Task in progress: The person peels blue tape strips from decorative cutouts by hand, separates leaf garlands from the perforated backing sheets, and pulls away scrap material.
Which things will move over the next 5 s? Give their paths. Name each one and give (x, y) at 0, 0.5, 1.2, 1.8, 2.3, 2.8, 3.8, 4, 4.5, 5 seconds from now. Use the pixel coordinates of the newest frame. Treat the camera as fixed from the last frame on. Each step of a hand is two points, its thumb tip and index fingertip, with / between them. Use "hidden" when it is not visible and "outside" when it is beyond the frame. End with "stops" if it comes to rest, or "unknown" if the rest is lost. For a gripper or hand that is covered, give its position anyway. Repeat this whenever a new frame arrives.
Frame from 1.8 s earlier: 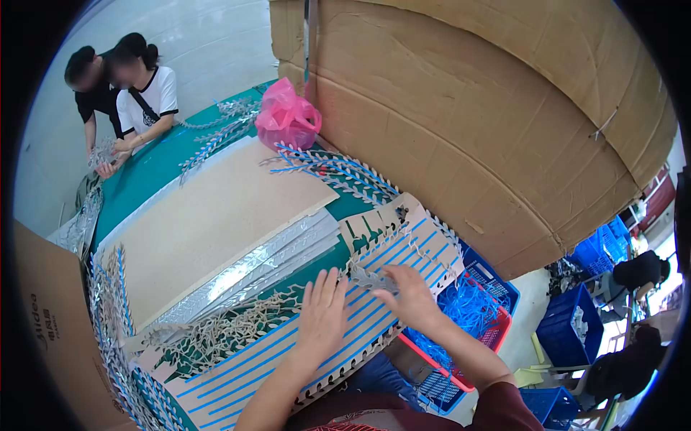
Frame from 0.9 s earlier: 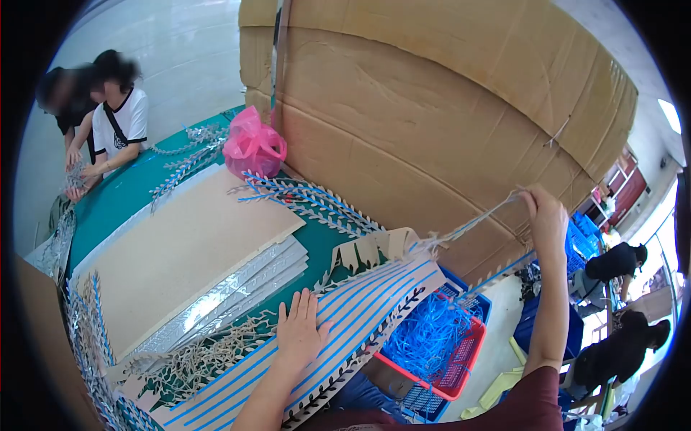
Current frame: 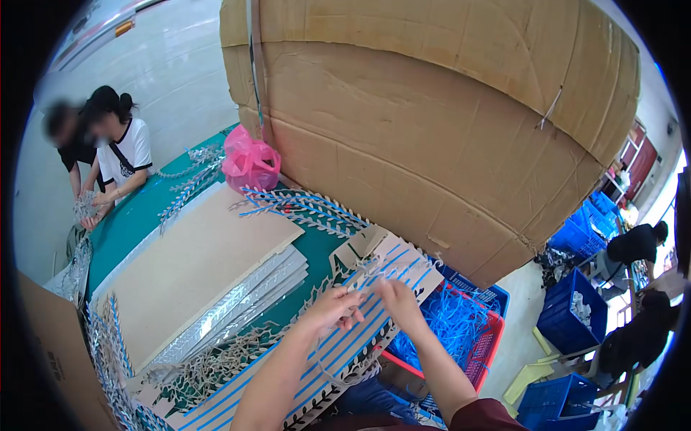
silver leaf garland with blue tape: (329, 356) (326, 372) (288, 400) (255, 422) (265, 415) (215, 385) (230, 389) (228, 399) (424, 284) (547, 300)
perforated backing sheet with blue stripes: (318, 345) (317, 343) (305, 363) (305, 363) (305, 363) (305, 363) (305, 363) (305, 363) (302, 367) (295, 368)
left hand: (360, 291)/(363, 301) (346, 316)/(354, 329) (274, 361)/(294, 360) (227, 377)/(235, 377) (232, 370)/(241, 369) (154, 364)/(164, 364) (157, 362)/(167, 359) (157, 361)/(170, 357) (299, 398)/(278, 372) (298, 400)/(278, 375)
right hand: (381, 281)/(379, 290) (395, 243)/(389, 251) (286, 330)/(282, 330) (237, 377)/(238, 374) (244, 379)/(243, 380) (275, 377)/(275, 378) (398, 334)/(397, 313) (270, 407)/(252, 376) (433, 291)/(425, 293) (603, 270)/(611, 231)

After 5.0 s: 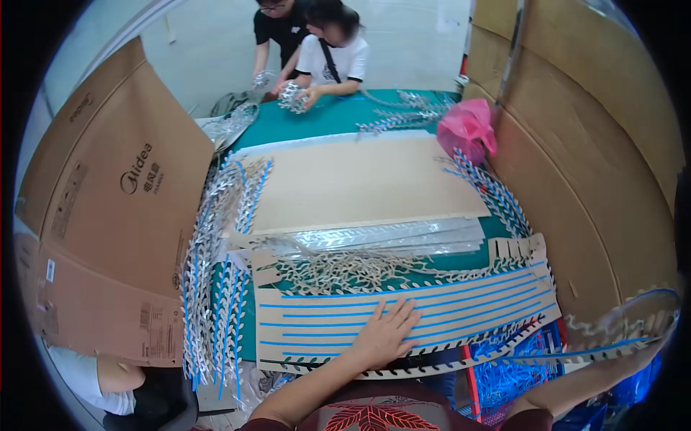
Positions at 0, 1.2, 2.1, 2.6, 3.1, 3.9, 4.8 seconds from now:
silver leaf garland with blue tape: (637, 343) (573, 189) (349, 264) (339, 281) (283, 237) (302, 238) (282, 220)
perforated backing sheet with blue stripes: (410, 318) (400, 315) stops
left hand: (415, 343)/(419, 312) (445, 370)/(455, 355) (330, 226)/(335, 232) (314, 205)/(325, 216) (232, 190)/(241, 197) (238, 177)/(247, 184) (246, 148)/(263, 140)

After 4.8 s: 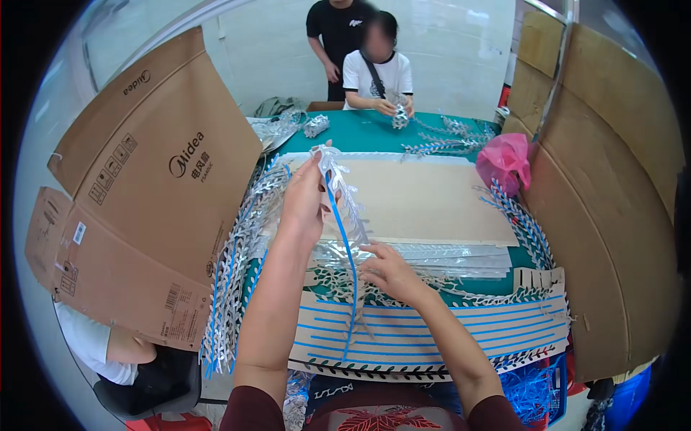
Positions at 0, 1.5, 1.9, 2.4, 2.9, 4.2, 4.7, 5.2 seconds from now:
silver leaf garland with blue tape: (340, 226) (296, 209) (337, 225) (319, 273) (375, 286) (398, 308) (412, 312) (426, 273)
left hand: (316, 154)/(330, 149) (272, 163)/(280, 174) (324, 163)/(327, 180) (306, 183)/(321, 185) (356, 309)/(380, 319) (389, 263)/(391, 258) (401, 263)/(402, 272) (410, 299)/(405, 300)
right hand: (364, 276)/(364, 263) (435, 314)/(435, 315) (393, 254)/(395, 228) (353, 372)/(346, 371) (395, 226)/(369, 225) (394, 291)/(384, 288) (418, 257)/(415, 262) (439, 223)/(431, 233)

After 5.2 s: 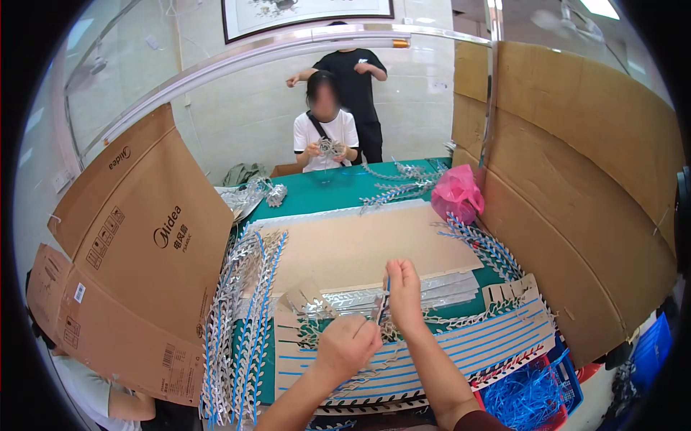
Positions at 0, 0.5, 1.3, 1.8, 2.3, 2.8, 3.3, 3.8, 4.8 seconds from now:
silver leaf garland with blue tape: (382, 307) (382, 317) (376, 316) (367, 334) (379, 294) (376, 310) (516, 275) (409, 309) (244, 327)
perforated backing sheet with blue stripes: (416, 359) (416, 359) (416, 359) (416, 359) (416, 359) (416, 359) (400, 367) stops
left hand: (371, 331)/(366, 332) (342, 414)/(329, 414) (368, 331)/(366, 322) (365, 334)/(362, 334) outside (344, 374)/(348, 364) (355, 409)/(350, 401) unknown
right hand: (388, 265)/(383, 274) (415, 233)/(409, 243) (408, 236)/(388, 240) (368, 292)/(365, 296) (406, 240)/(400, 245) (409, 225)/(401, 229) (535, 113)/(525, 116) unknown

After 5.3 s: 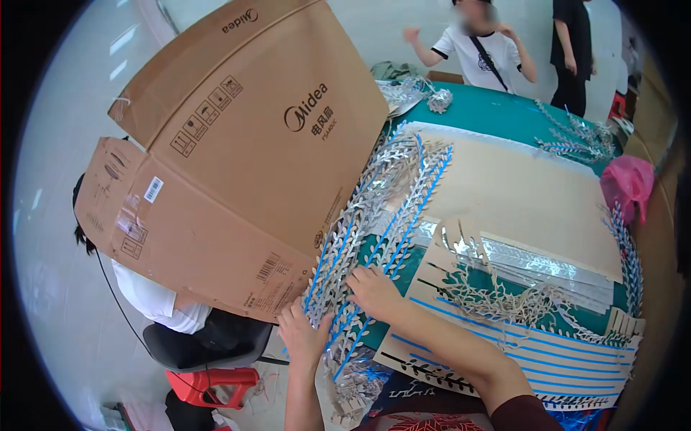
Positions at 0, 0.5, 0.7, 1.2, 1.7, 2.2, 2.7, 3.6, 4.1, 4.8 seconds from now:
bundle of silver leaf garlands: (348, 226) (347, 230) (348, 226) (353, 219) (345, 224) (342, 244) (343, 239) (357, 234) (359, 249) (343, 188)
left hand: (329, 317)/(299, 300) (333, 316)/(299, 299) (327, 312)/(299, 298) (322, 326)/(286, 317) (307, 335)/(294, 318) (337, 348)/(315, 339) (321, 316)/(303, 311) (361, 333)/(342, 312) (328, 219)/(373, 238) (357, 129)/(374, 131)
right hand: (350, 299)/(351, 284) (370, 310)/(369, 294) (371, 309)/(369, 294) (351, 306)/(338, 290) (332, 320)/(320, 304) (338, 321)/(341, 318) (339, 310)/(341, 301) (369, 240)/(341, 250) (357, 258)/(346, 263) (370, 275)/(369, 250)

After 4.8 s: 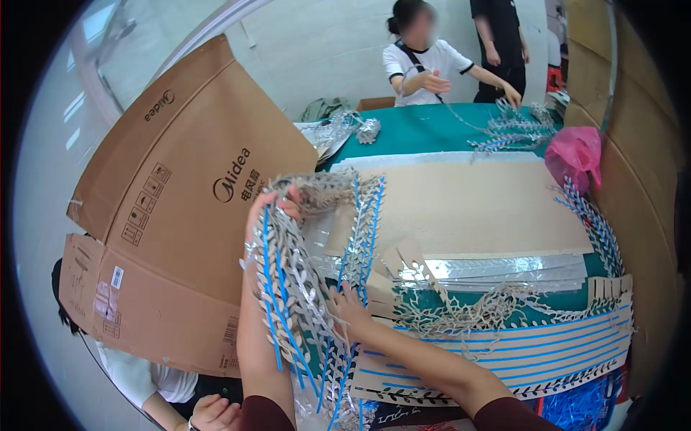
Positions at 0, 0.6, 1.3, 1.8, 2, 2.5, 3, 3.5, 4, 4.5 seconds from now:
bundle of silver leaf garlands: (286, 242) (245, 178) (71, 258) hidden outside (169, 403) (179, 402) (194, 398) (187, 396) (182, 381)
curled silver leaf garland with blue tape: hidden (339, 193) (335, 237) stops
left hand: (275, 192)/(291, 190) (216, 79)/(247, 72) unknown

